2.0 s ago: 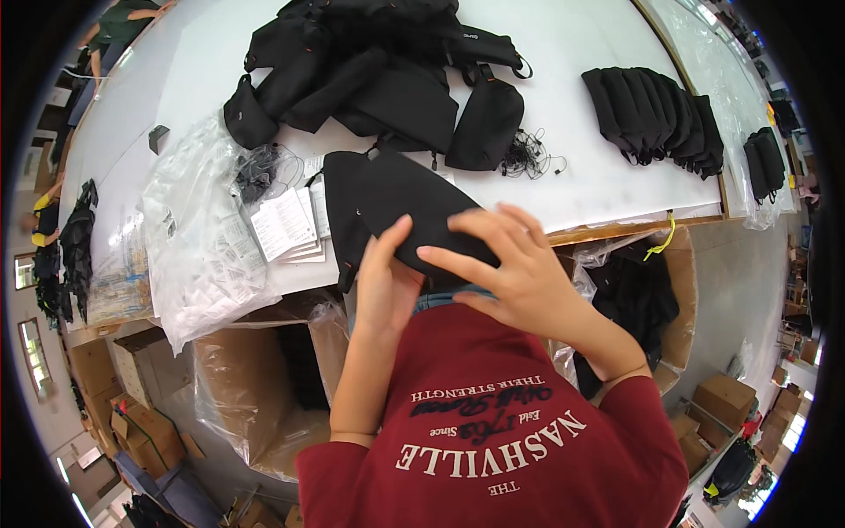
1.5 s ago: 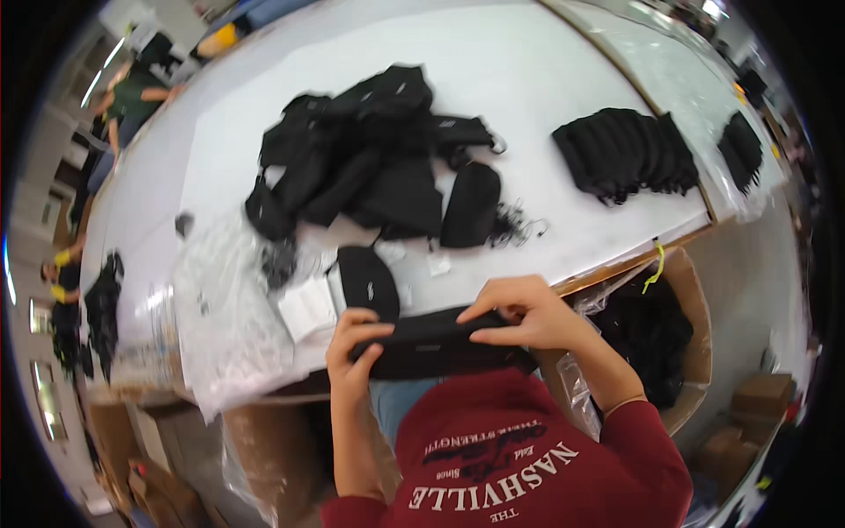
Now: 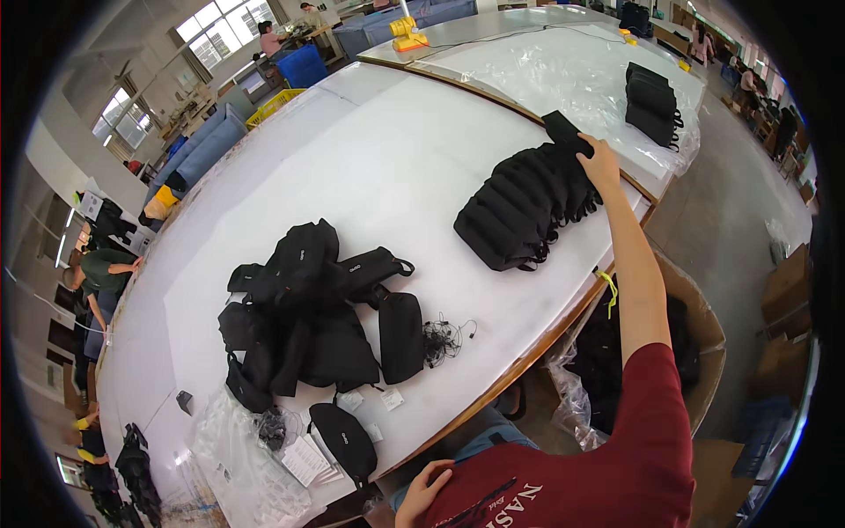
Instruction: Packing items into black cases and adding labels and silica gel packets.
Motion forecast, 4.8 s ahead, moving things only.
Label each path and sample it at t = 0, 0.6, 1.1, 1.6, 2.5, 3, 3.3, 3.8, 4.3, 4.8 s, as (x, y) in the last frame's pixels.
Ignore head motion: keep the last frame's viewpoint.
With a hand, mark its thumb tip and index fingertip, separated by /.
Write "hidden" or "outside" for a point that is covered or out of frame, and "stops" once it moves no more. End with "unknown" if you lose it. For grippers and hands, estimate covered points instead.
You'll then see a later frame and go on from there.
black zip pouch: (568, 136) (552, 159) stops
black and white folded hang tag: (304, 462) (304, 462) (304, 462) (304, 462) (304, 462) (304, 462) (304, 462) (284, 468) (377, 473) (387, 481)
thin black tag string: hidden (477, 325) (483, 320) (500, 301) (522, 284) (510, 285) (471, 334) (436, 384) (383, 458) (389, 466)
left hand: (449, 472)/(453, 463) (427, 484)/(438, 466) outside outside outside/(266, 515) outside (316, 453)/(279, 460) (303, 466)/(294, 470) (384, 469)/(369, 463) (388, 479)/(385, 474)
right hand: (579, 156)/(580, 132) (488, 332)/(486, 321) (490, 322)/(491, 314) (509, 296)/(509, 287) (531, 292)/(539, 282) (512, 288)/(519, 286) (476, 328)/(483, 332) (445, 383)/(448, 381) (393, 458)/(392, 454) (395, 463)/(396, 459)

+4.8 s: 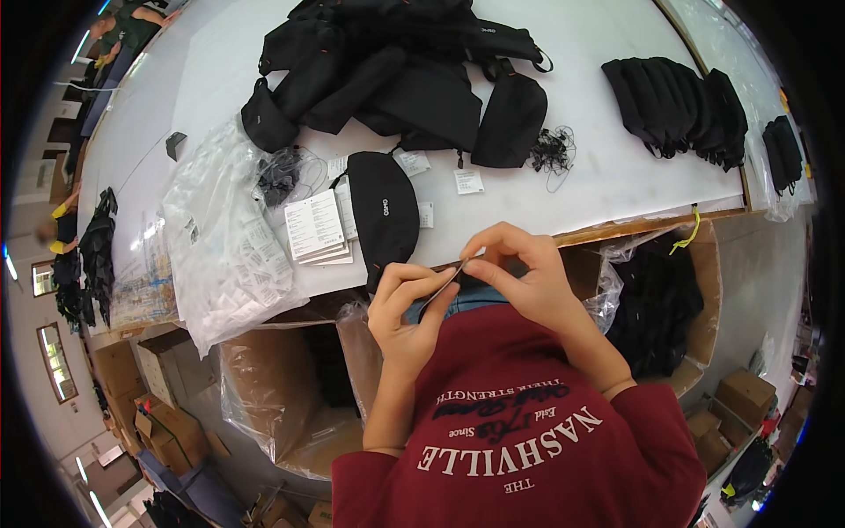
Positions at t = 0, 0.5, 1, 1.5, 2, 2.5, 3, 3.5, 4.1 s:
black zip pouch: (383, 209) (383, 209) (383, 209) (411, 231) (407, 234) (414, 228) (412, 228) (413, 227) (406, 225)
black and white folded hang tag: (441, 286) (464, 336) (460, 270) (475, 264) (473, 265) (464, 290) (473, 278) (483, 265) hidden
thin black tag string: (461, 265) (452, 308) (477, 302) (448, 290) (426, 299) (463, 297) (455, 301) (449, 313) hidden
left hand: (446, 284)/(444, 275) (440, 305)/(440, 305) (395, 295)/(376, 287) (440, 301)/(445, 282) (395, 297)/(401, 290) (449, 307)/(452, 316) (452, 308)/(454, 318) (464, 315)/(454, 310) (494, 321)/(488, 319)
right hand: (470, 265)/(473, 259) (456, 306)/(458, 301) (465, 292)/(467, 293) (460, 298)/(462, 291) (466, 302)/(473, 295) (478, 281)/(471, 275) (464, 299)/(455, 291) (464, 314)/(459, 303) (432, 262)/(433, 237)

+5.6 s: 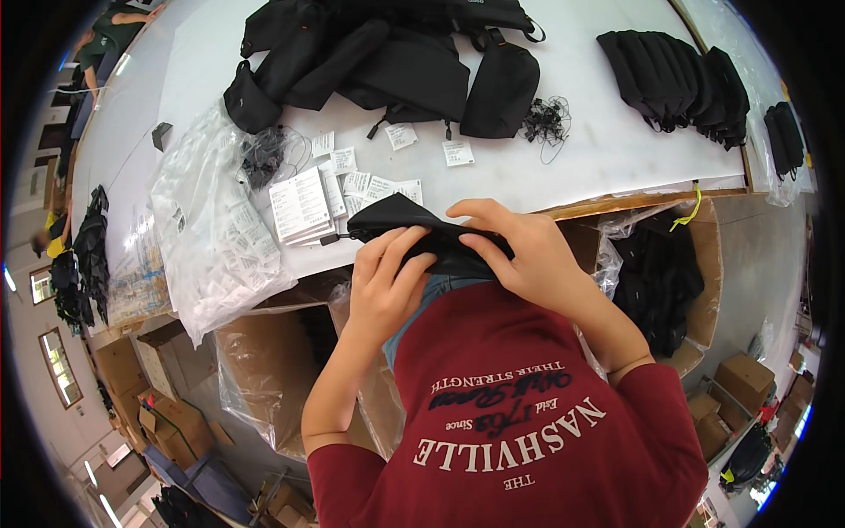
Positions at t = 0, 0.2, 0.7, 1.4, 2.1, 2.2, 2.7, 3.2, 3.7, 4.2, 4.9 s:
black zip pouch: (425, 235) (423, 240) (421, 251) (422, 254) (435, 203) (435, 200) (454, 228) (419, 261) (452, 304) (461, 306) (444, 271)
black and white folded hang tag: hidden hidden hidden hidden hidden hidden (513, 255) (570, 260) (511, 153) (451, 216) (510, 165)
left hand: (420, 269)/(427, 254) (423, 272)/(430, 253) (420, 278)/(431, 261) (420, 283)/(433, 261) (452, 230)/(452, 187) (453, 229)/(455, 188) (448, 245)/(448, 229) (403, 279)/(393, 273) (449, 327)/(434, 327) (458, 329)/(443, 325) (414, 306)/(404, 292)
right hand: (469, 238)/(458, 212) (465, 248)/(454, 222) (467, 256)/(456, 231) (464, 258)/(453, 234) (501, 234)/(509, 187) (506, 258)/(519, 209) (522, 240)/(536, 220) (563, 247)/(547, 226) (527, 157)/(510, 176) (458, 212)/(461, 250) (512, 178)/(514, 200)

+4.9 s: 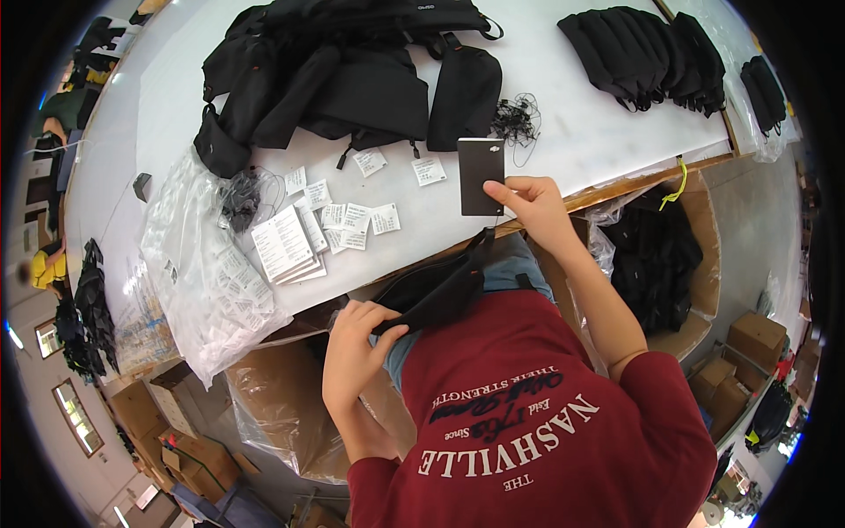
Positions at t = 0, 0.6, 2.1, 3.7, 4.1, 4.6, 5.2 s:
black zip pouch: (430, 292) (457, 311) (361, 237) (381, 271) (351, 267) (345, 251) (387, 301)
left hand: (406, 330)/(394, 318) (432, 311)/(428, 302) (376, 237)/(376, 214) (409, 257)/(406, 232) (360, 243)/(372, 223) (336, 241)/(356, 228) (375, 307)/(348, 258)
right hand: (485, 189)/(491, 210) (472, 313)/(490, 296) (461, 191)/(437, 210) (427, 179)/(423, 159) (424, 284)/(420, 276) (421, 296)/(392, 277) (468, 262)/(433, 221)

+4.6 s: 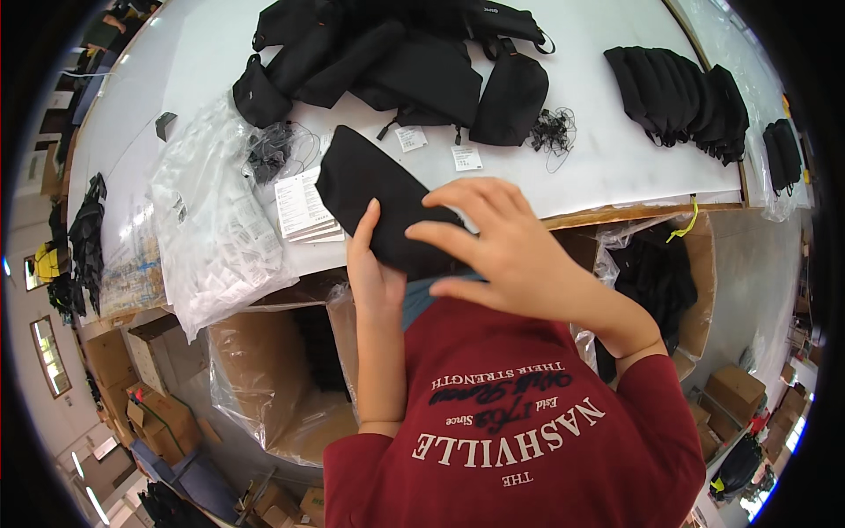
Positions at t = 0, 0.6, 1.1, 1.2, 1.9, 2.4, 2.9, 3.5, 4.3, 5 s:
black zip pouch: (389, 205) (451, 243) (541, 233) (602, 141) (730, 98) stops
black and white folded hang tag: (301, 202) (301, 202) (301, 202) (301, 202) (301, 202) (301, 202) (300, 203) (300, 196) (412, 190) (453, 213)
thin black tag string: hidden hidden hidden hidden hidden (556, 156) (560, 155) (612, 119) (548, 151) (510, 172)
left hand: (369, 203)/(389, 195) (399, 273)/(381, 219) (426, 249)/(434, 220) (421, 237)/(430, 218) (470, 275)/(477, 272) (317, 226)/(312, 221) (307, 213)/(270, 212) (304, 197)/(264, 193) (425, 196)/(387, 154) (464, 214)/(454, 202)
right hand: (452, 266)/(431, 239) (506, 239)/(480, 194) (577, 221)/(558, 195) (627, 166)/(615, 141) (727, 123)/(740, 117) (563, 165)/(570, 157) (570, 155)/(573, 155) (638, 101)/(642, 122) (554, 150)/(554, 149) (487, 192)/(493, 184)

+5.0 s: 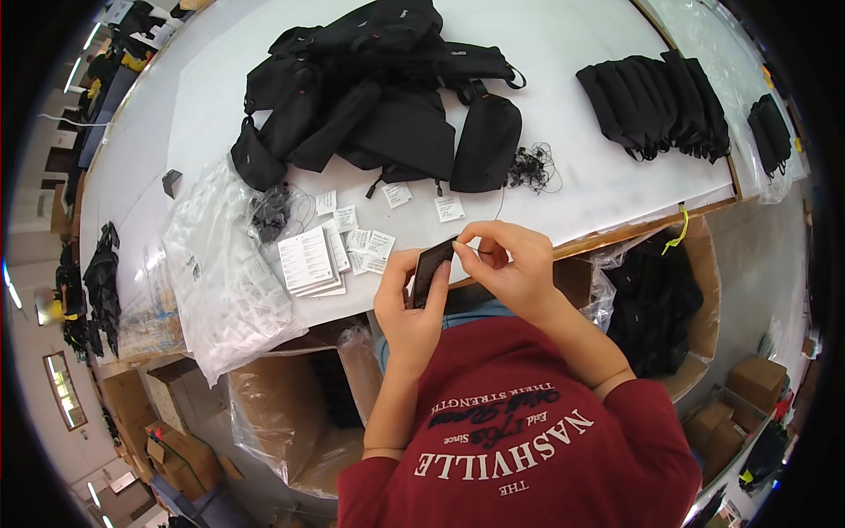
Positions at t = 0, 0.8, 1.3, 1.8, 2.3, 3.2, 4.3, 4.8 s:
black zip pouch: (486, 143) (486, 143) (486, 143) (442, 175) (399, 241) (420, 244) (419, 259) (417, 260)
black and white folded hang tag: (432, 271) (451, 308) (513, 244) (529, 243) (494, 276) hidden (471, 325) (469, 315)
thin black tag string: (481, 227) (451, 276) (519, 238) (537, 241) (496, 257) hidden (462, 307) (454, 324)
left hand: (444, 269)/(434, 259) (448, 280)/(450, 278) (485, 201)/(486, 181) (382, 155)/(367, 137) (420, 284)/(410, 287) (451, 305)/(447, 294) (442, 311)/(445, 309) (432, 310)/(439, 311)
right hand: (461, 248)/(466, 240) (465, 276)/(464, 276) (519, 250)/(515, 256) (541, 251)/(538, 257) (502, 275)/(506, 277) (470, 307)/(467, 298) (487, 279)/(490, 277) (465, 318)/(472, 311)

